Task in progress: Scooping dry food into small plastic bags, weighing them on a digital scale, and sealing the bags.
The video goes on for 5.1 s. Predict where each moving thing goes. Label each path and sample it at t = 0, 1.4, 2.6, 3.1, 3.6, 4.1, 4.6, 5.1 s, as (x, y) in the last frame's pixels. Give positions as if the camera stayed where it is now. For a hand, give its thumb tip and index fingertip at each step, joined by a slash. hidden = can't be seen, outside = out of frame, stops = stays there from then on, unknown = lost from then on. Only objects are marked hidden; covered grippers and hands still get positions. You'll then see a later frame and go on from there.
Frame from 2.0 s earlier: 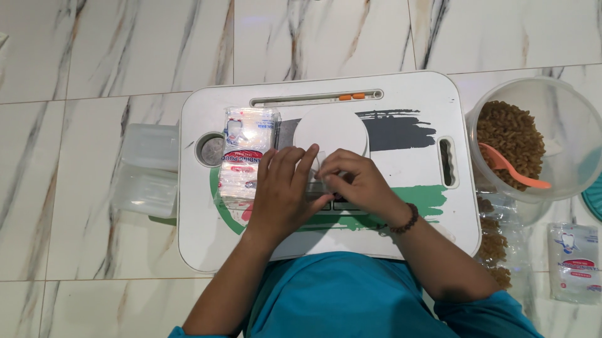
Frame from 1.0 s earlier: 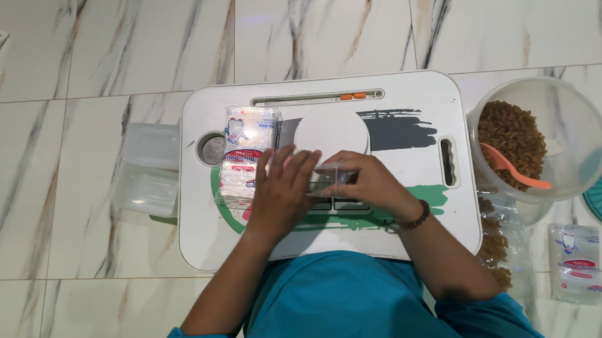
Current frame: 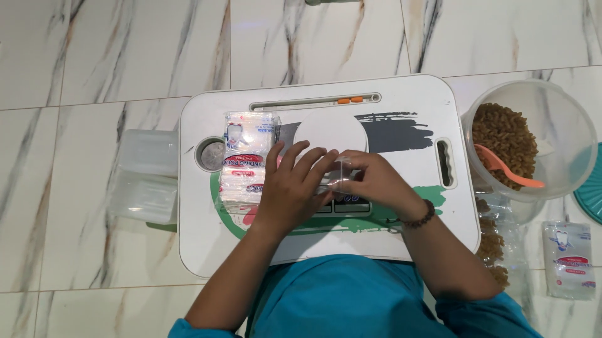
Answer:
small clear plastic pouch: (333, 176) (290, 162) (289, 163) (289, 162) (287, 161) (285, 171) (291, 176) (296, 187)
orange plastic scoop: (501, 167) (500, 154) (499, 140) (498, 141) (501, 135) (545, 115) (411, 114) (323, 127)
left hand: (335, 187)/(338, 150) (294, 175)/(286, 129) (287, 169)/(289, 125) (287, 170)/(288, 123) (285, 170)/(288, 124) (266, 159)/(304, 131) (266, 155)/(317, 127) (275, 161)/(329, 139)
right hand: (331, 188)/(326, 170) (521, 166)/(524, 173) (528, 154)/(521, 171) (528, 155)/(520, 171) (532, 154)/(522, 170) (580, 139)/(571, 151) (458, 125)/(448, 137) (375, 122)/(371, 125)

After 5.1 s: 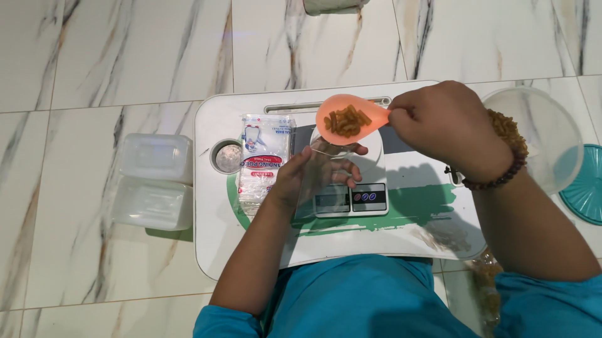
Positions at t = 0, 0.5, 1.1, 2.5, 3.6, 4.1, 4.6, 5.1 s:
small clear plastic pouch: (325, 177) (314, 176) (320, 174) (346, 170) (322, 165) (320, 163) (322, 161) (315, 164)
orange plastic scoop: (352, 119) (336, 123) (356, 96) (411, 103) (478, 144) (474, 143) (483, 132) (491, 129)
left hand: (310, 149)/(352, 132) (292, 138)/(339, 127) (307, 142)/(344, 124) (313, 146)/(355, 153) (285, 141)/(354, 144) (283, 143)/(351, 145) (283, 143)/(351, 144) (278, 146)/(341, 147)
right hand: (407, 113)/(397, 119) (379, 120)/(374, 113) (344, 151)/(370, 126) (377, 136)/(379, 144) (492, 148)/(498, 154) (494, 155)/(488, 160) (503, 149)/(494, 160) (510, 147)/(505, 150)

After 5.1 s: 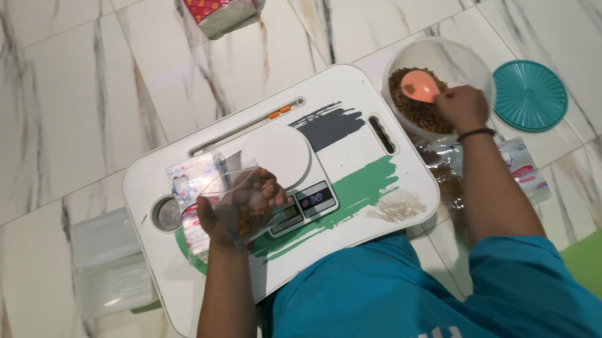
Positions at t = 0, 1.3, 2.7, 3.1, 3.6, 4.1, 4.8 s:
orange plastic scoop: (422, 87) (219, 166) (407, 103) (405, 105) (404, 104) (402, 101) (399, 75)
left hand: (197, 199)/(265, 172) (213, 193)/(274, 176) (198, 187)/(268, 166) (200, 187)/(266, 165) (201, 187)/(266, 165) (202, 185)/(267, 163) (208, 189)/(257, 173)
right hand: (444, 99)/(442, 103) (266, 139)/(270, 128) (422, 105)/(428, 118) (418, 108)/(423, 121) (417, 108)/(423, 121) (416, 106)/(421, 120) (425, 83)/(432, 88)

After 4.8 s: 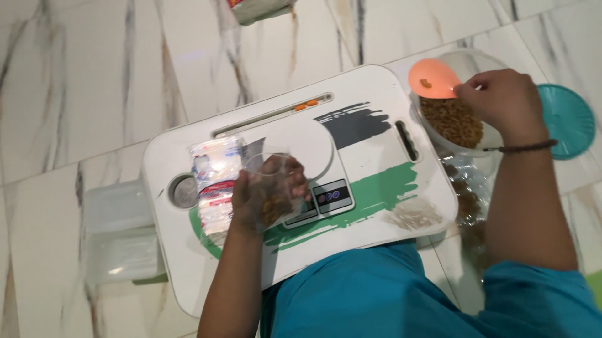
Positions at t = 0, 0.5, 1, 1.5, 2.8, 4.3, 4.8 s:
small clear plastic pouch: (275, 188) (273, 196) (268, 201) (268, 195) (286, 153) (292, 143) (298, 142)
orange plastic scoop: (437, 81) (305, 119) (374, 71) (444, 119) (445, 132) stops
left hand: (242, 173)/(290, 163) (248, 177)/(296, 166) (235, 177)/(295, 163) (236, 173)/(293, 159) (300, 171)/(294, 161) (284, 160)/(279, 158) (228, 156)/(249, 148)
right hand: (464, 92)/(469, 97) (333, 117)/(343, 111) (397, 85)/(399, 83) (467, 117)/(469, 125) (299, 160)/(294, 152) (310, 156)/(305, 140) (316, 154)/(322, 134)

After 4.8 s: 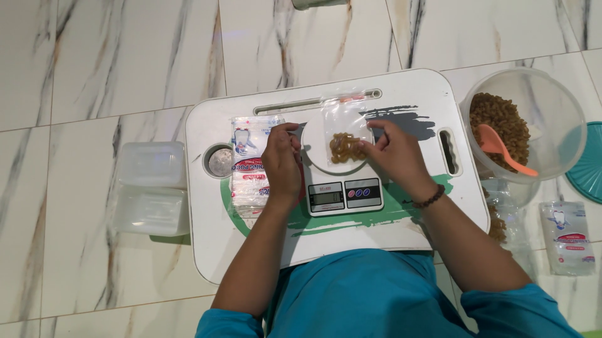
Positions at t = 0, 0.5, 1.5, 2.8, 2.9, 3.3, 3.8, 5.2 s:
small clear plastic pouch: (344, 131) (342, 132) (342, 132) (347, 169) (344, 169) (335, 166) (374, 144) (492, 204)
left hand: (280, 131)/(298, 127) (261, 128)/(284, 126) (259, 127)/(280, 123) (344, 166)/(346, 157) (335, 154)/(340, 157) (312, 143)/(325, 144) (298, 143)/(297, 123) (291, 144)/(298, 127)
right hand: (361, 145)/(369, 127) (393, 123)/(396, 115) (383, 123)/(397, 106) (355, 158)/(354, 148) (351, 162)/(351, 149) (350, 171)/(345, 161) (388, 158)/(392, 155) (498, 202)/(500, 210)

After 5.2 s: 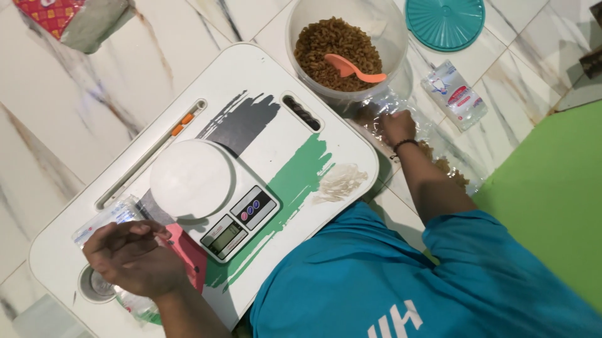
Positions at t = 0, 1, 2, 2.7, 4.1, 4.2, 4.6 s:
printed pack of standing pouches: (118, 244) (121, 260) (202, 189) (208, 183) (158, 226) (134, 245) (125, 263)
left hand: (95, 271)/(112, 228) (151, 276)/(96, 285) (189, 262)/(168, 243) (203, 256)/(187, 237) (126, 287)/(151, 281) (111, 303)/(132, 306) (113, 317)/(127, 318)
right hand: (385, 115)/(392, 120) (180, 235)/(169, 220) (207, 142)/(159, 176) (207, 146)/(164, 172) (193, 155)/(170, 150) (190, 152)/(171, 148) (193, 148)/(173, 154)

